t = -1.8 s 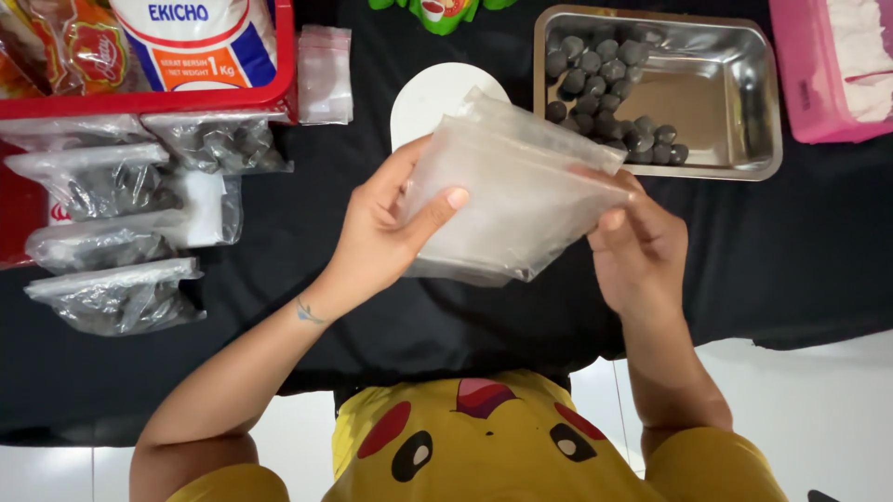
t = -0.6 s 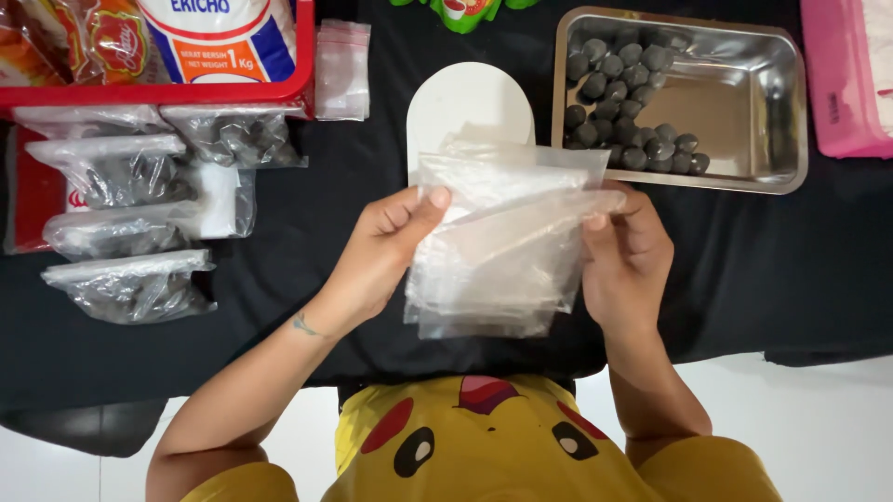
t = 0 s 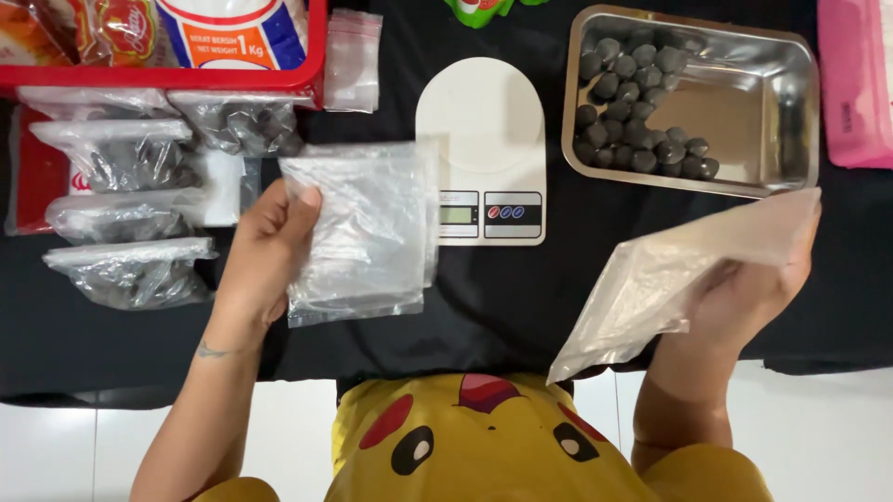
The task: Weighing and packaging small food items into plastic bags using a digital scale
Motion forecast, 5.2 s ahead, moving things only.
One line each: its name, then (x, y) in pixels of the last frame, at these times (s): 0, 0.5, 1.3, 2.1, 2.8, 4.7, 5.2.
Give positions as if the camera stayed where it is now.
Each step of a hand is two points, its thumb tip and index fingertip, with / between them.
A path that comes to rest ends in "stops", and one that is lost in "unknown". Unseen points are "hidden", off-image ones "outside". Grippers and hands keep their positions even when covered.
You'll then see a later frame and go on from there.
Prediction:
stack of clear plastic bags: (360, 231) (339, 234) (348, 236) stops
single clear plastic bag: (670, 279) (651, 255) (503, 55) (516, 90) (541, 37) (534, 13) (538, 6)
left hand: (314, 188)/(306, 221) (292, 199)/(268, 163) outside/(397, 1) (511, 70)/(512, 20) outside outside outside
right hand: (759, 229)/(758, 186) (762, 193)/(751, 196) outside (589, 26)/(579, 27) outside/(622, 9) outside outside

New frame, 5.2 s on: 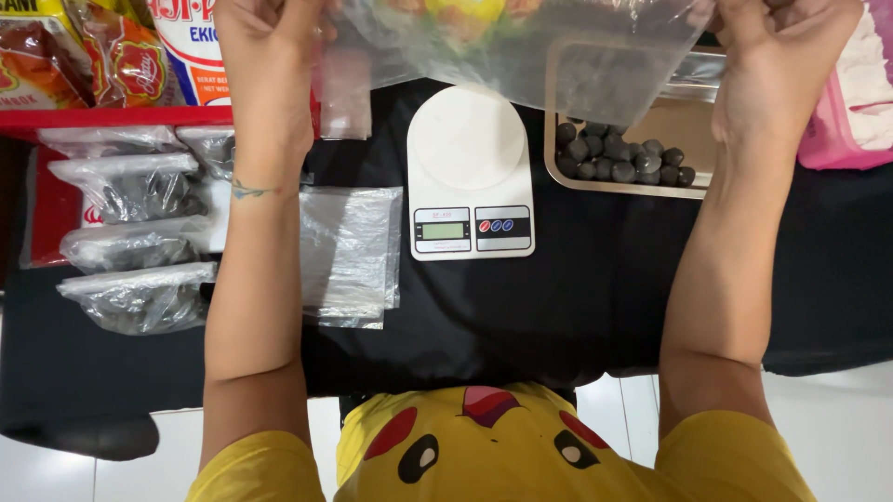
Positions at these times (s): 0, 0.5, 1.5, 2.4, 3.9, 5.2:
single clear plastic bag: (509, 42) (507, 45) (501, 42) (514, 59) (578, 45) (483, 104)
left hand: outside outside outside/(294, 22) outside/(309, 31) (412, 32)/(409, 45) (474, 72)/(471, 61)
right hand: outside outside outside/(677, 1) outside/(738, 34) outside (498, 123)/(506, 110)

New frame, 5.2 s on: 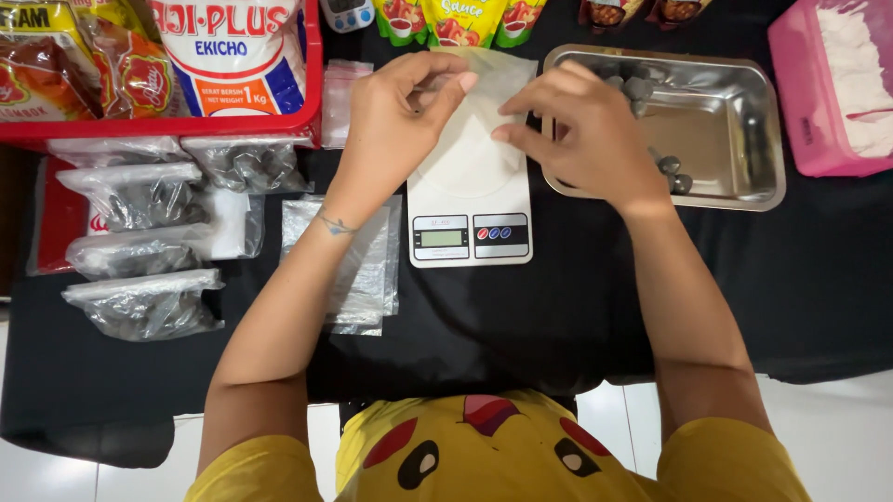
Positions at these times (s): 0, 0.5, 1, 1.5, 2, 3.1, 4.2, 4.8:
single clear plastic bag: (481, 112) (487, 104) (497, 80) (499, 62) (506, 69) (508, 63) (475, 96) (495, 54)
left hand: (472, 81)/(469, 70) (459, 113)/(469, 87) (445, 92)/(448, 86) (455, 68)/(463, 63) (449, 56)/(449, 79) (433, 86)/(434, 86) (424, 73)/(425, 71) (437, 57)/(427, 49)
right hand: (496, 131)/(503, 118) (534, 105)/(529, 101) (546, 64)/(556, 67) (553, 73)/(533, 63) (566, 62)/(559, 63) (559, 65)/(579, 70) (521, 110)/(520, 105) (542, 75)/(537, 63)

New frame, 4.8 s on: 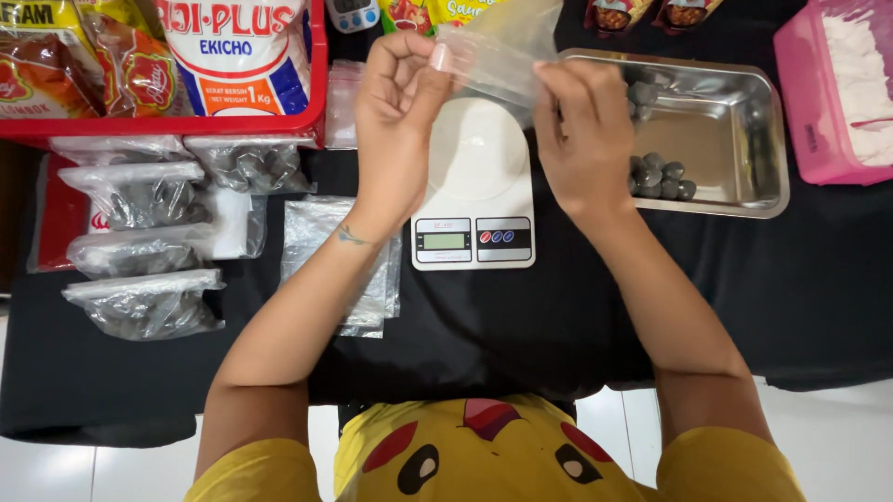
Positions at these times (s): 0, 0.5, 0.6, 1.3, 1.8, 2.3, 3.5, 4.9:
single clear plastic bag: (500, 59) (528, 77) (521, 82) (505, 78) (514, 78) (513, 77) (492, 120) (489, 90)
left hand: (442, 61)/(432, 53) (476, 93)/(480, 92) (468, 91)/(472, 96) (481, 100)/(458, 55) (445, 91)/(453, 75) (442, 86)/(450, 85) (441, 76)/(454, 91) (422, 92)/(436, 82)
right hand: (547, 80)/(542, 68) (583, 71)/(571, 45) (582, 77)/(572, 59) (523, 108)/(575, 104) (582, 77)/(584, 75) (585, 75)/(577, 80) (551, 114)/(561, 141) (558, 105)/(544, 103)

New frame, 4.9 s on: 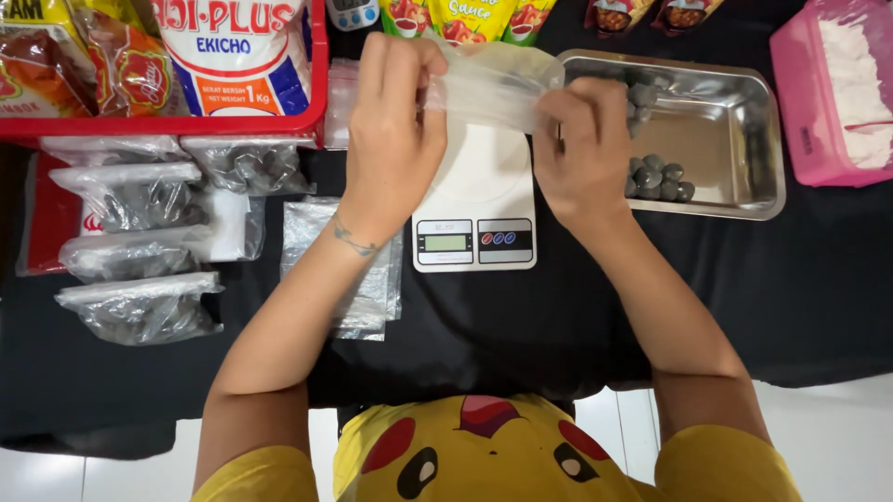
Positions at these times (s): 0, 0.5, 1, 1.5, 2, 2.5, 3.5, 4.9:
single clear plastic bag: (491, 89) (516, 69) (523, 85) (522, 113) (524, 74) (516, 84) (522, 84) (511, 75)
left hand: (424, 91)/(439, 81) (443, 89)/(453, 75) (479, 100)/(483, 74) (466, 93)/(467, 97) (473, 117)/(476, 73) (439, 89)/(445, 76) (472, 94)/(478, 65) (437, 91)/(438, 100)
right hand: (560, 105)/(546, 103) (584, 71)/(577, 73) (566, 76)/(570, 62) (589, 97)/(581, 106) (547, 117)/(587, 90) (588, 91)/(580, 92) (573, 87)/(576, 55) (582, 98)/(575, 101)

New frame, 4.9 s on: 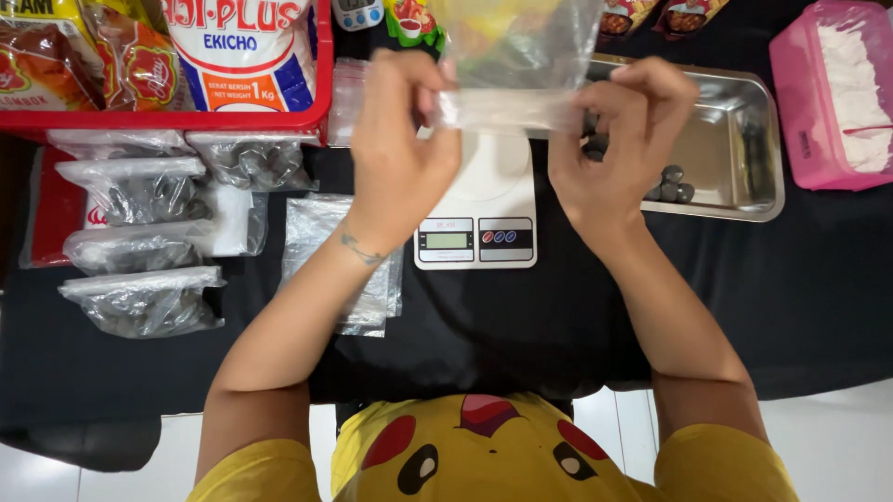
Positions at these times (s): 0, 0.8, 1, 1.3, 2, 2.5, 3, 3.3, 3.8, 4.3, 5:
single clear plastic bag: (513, 77) (520, 63) (531, 61) (514, 68) (508, 151) (527, 93) (531, 90) (534, 89) (536, 62) (544, 90) (547, 159)
left hand: (441, 92)/(441, 100) (479, 91)/(457, 76) (486, 95)/(474, 72) (485, 116)/(489, 89) (463, 102)/(486, 117) (471, 96)/(457, 108) (448, 132)/(464, 121) (487, 112)/(476, 120) (466, 98)/(467, 85) (494, 132)/(501, 84) (489, 131)/(469, 148)
right hand: (583, 101)/(576, 103) (597, 74)/(591, 69) (601, 74)/(610, 56) (589, 88)/(592, 71) (570, 133)/(565, 160) (572, 132)/(592, 106) (602, 85)/(603, 100) (592, 84)/(607, 91) (605, 92)/(608, 75) (600, 99)/(617, 75) (591, 156)/(626, 142)

